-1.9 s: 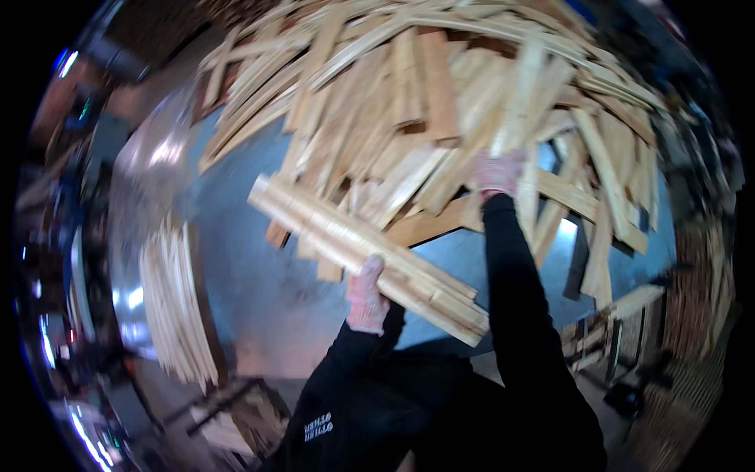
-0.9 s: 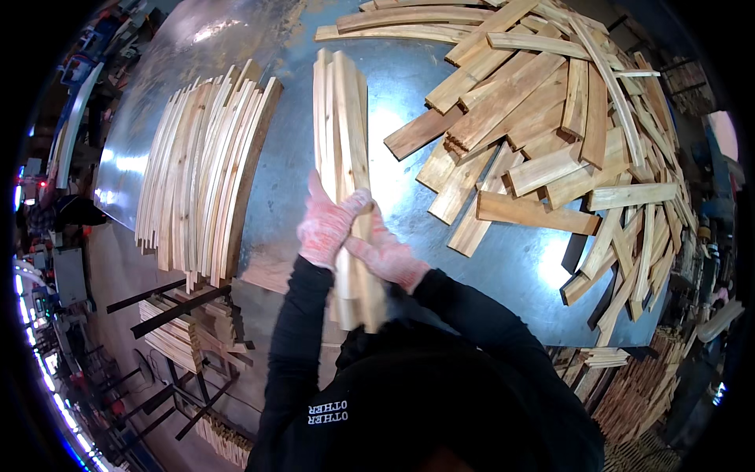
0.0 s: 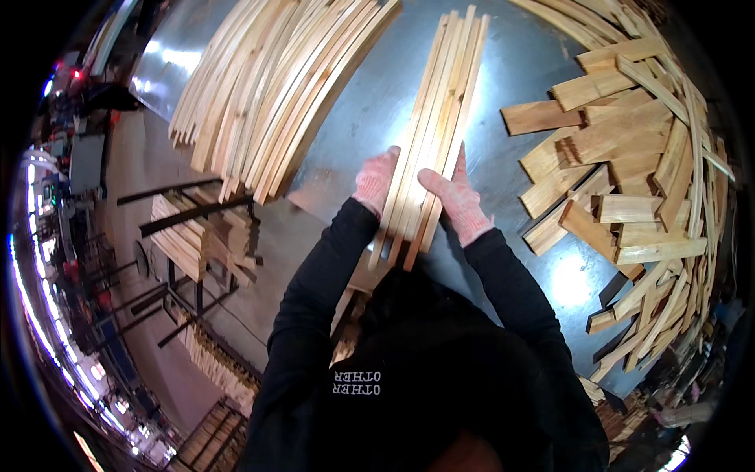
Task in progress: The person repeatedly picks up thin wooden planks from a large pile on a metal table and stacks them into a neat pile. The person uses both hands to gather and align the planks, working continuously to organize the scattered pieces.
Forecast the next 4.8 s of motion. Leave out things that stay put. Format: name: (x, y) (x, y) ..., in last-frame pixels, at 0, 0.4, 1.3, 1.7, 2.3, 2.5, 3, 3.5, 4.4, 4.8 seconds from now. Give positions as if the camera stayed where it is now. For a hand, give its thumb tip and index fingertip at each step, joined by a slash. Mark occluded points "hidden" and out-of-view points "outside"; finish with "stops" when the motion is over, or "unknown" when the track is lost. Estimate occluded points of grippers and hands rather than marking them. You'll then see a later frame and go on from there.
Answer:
bundle of pale wooden planks: (432, 136) (371, 111) hidden hidden hidden hidden hidden hidden hidden hidden
small bundle of tan wooden planks: hidden hidden (603, 133) (611, 161) (553, 219) (523, 199) (508, 205) (498, 178) (499, 182) (466, 163)
reddish-tan wooden plank: hidden hidden (683, 169) (666, 225) (639, 241) (635, 272) (521, 207) hidden hidden hidden
tan wooden plank: hidden hidden hidden (606, 159) (573, 174) (571, 172) (573, 147) hidden hidden hidden
pair of long pale planks: hidden hidden (662, 170) (662, 170) (662, 170) (662, 170) (662, 170) (662, 170) (659, 202) hidden
left hand: (413, 163)/(405, 156) (345, 164)/(338, 153) (600, 143)/(597, 93) (602, 188)/(585, 169) (547, 248)/(553, 243) (513, 231)/(515, 226) (499, 241)/(508, 226) (505, 223)/(496, 204) (504, 223)/(495, 200) (460, 216)/(421, 185)
right hand: (424, 173)/(457, 148) (353, 170)/(399, 138) (652, 204)/(661, 197) (612, 275)/(639, 269) (608, 279)/(636, 274) (606, 309)/(617, 291) (523, 219)/(555, 203) (570, 236)/(582, 210) (629, 278)/(639, 248) (448, 236)/(463, 207)

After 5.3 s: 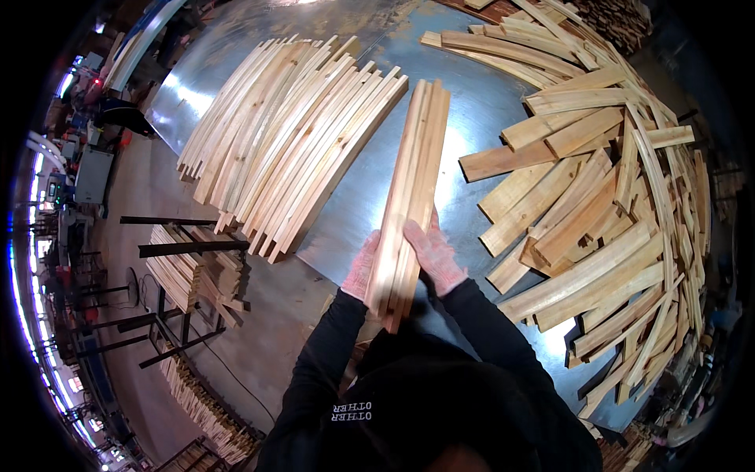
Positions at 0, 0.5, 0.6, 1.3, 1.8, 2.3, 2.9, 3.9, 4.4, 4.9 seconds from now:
small bundle of tan wooden planks: (409, 201) (358, 171) (358, 165) hidden hidden hidden hidden hidden hidden hidden
bundle of knotty pale planks: hidden hidden hidden (639, 223) (555, 169) (567, 213) (558, 238) (478, 243) (476, 238) (451, 206)
pair of whitish wooden planks: hidden hidden hidden (677, 183) (650, 177) (624, 243) hidden hidden hidden hidden
pale wooden plank: hidden hidden hidden hidden hidden hidden (682, 269) (682, 269) (641, 278) hidden
left hand: (386, 252)/(379, 230) (333, 237)/(303, 202) (332, 238)/(302, 201) (584, 236)/(586, 214) (537, 290)/(531, 277) (556, 299)/(552, 273) (548, 310)/(548, 282) (483, 302)/(473, 286) (480, 295)/(443, 266) (441, 279)/(402, 240)
right hand: (408, 226)/(428, 208) (468, 178)/(477, 159) (592, 170)/(607, 155) (680, 204)/(691, 195) (647, 223)/(664, 203) (636, 247)/(651, 226) (590, 281)/(589, 266) (537, 308)/(551, 291) (625, 265)/(639, 261) (445, 260)/(446, 250)

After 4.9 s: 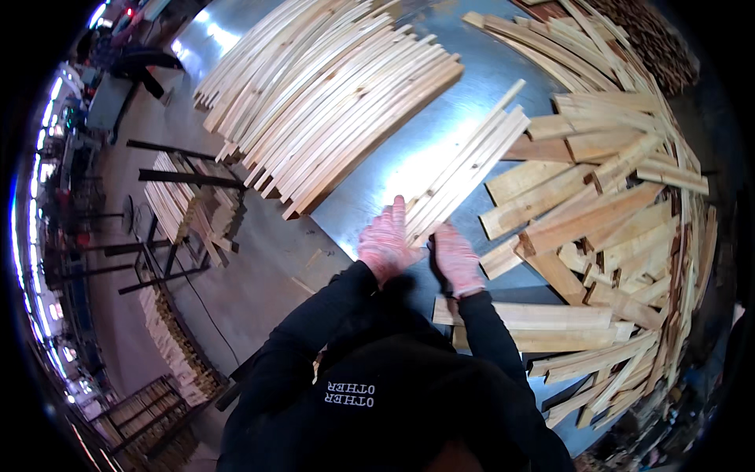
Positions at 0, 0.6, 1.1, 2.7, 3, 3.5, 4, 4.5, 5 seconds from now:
bundle of knotty pale planks: (454, 177) (427, 172) (402, 163) hidden hidden hidden hidden hidden hidden
knotty yellowish wooden plank: hidden hidden hidden (248, 64) (258, 86) (253, 38) (274, 56) (260, 32) (259, 32)
wide pale wooden plank: hidden hidden hidden hidden hidden (275, 44) (275, 44) (255, 28) (249, 24)
left hand: (429, 248)/(397, 200) (365, 221)/(362, 218) (262, 201)/(279, 206) (248, 65)/(247, 67) (257, 85)/(259, 85) (243, 31)/(238, 33) (271, 50)/(271, 49) (219, 39)/(225, 38) (229, 33)/(221, 28)
right hand: (437, 230)/(440, 222) (400, 194)/(448, 188) (449, 53)/(466, 41) (386, 170)/(425, 163) (373, 156)/(422, 146) (326, 72)/(359, 66) (285, 38)/(301, 35) outside (247, 23)/(287, 10)

